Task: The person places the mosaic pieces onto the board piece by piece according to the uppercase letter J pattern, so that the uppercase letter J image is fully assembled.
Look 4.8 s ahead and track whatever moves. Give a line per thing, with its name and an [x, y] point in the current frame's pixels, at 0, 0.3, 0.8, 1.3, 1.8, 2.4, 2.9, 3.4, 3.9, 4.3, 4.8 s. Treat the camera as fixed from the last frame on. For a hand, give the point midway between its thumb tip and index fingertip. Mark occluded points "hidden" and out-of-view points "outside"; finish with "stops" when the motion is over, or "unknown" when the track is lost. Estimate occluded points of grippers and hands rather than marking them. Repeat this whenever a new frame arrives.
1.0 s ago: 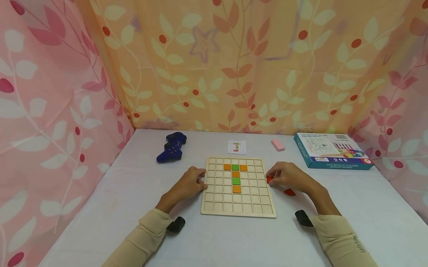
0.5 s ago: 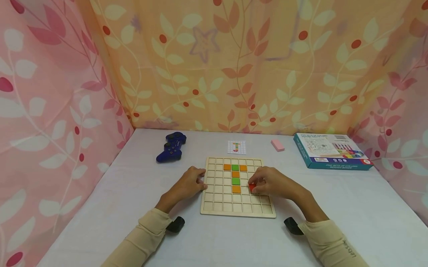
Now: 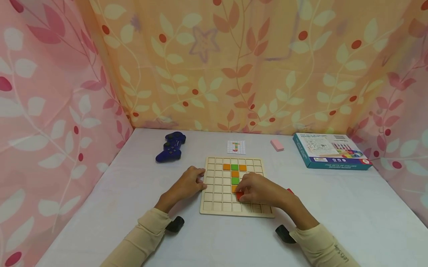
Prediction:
red quarter-circle mosaic piece: [290, 191] [290, 191] [290, 191] [290, 191] [288, 191] [286, 191] [289, 192] [289, 191] [268, 187] [248, 187] [230, 192]
right hand: [236, 199] [234, 200] [235, 199] [238, 194] [261, 184] [283, 192] [289, 196] [286, 194] [267, 189] [246, 190] [227, 196]

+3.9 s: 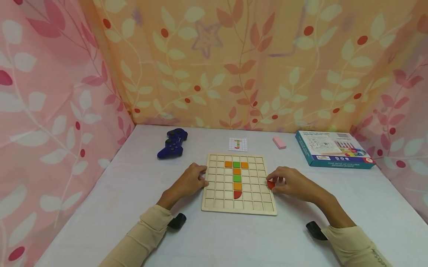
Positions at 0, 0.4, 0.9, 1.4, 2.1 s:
red quarter-circle mosaic piece: [271, 185] [251, 185] [232, 190] [229, 193] [229, 194]
right hand: [269, 187] [248, 187] [229, 194] [226, 197] [226, 197]

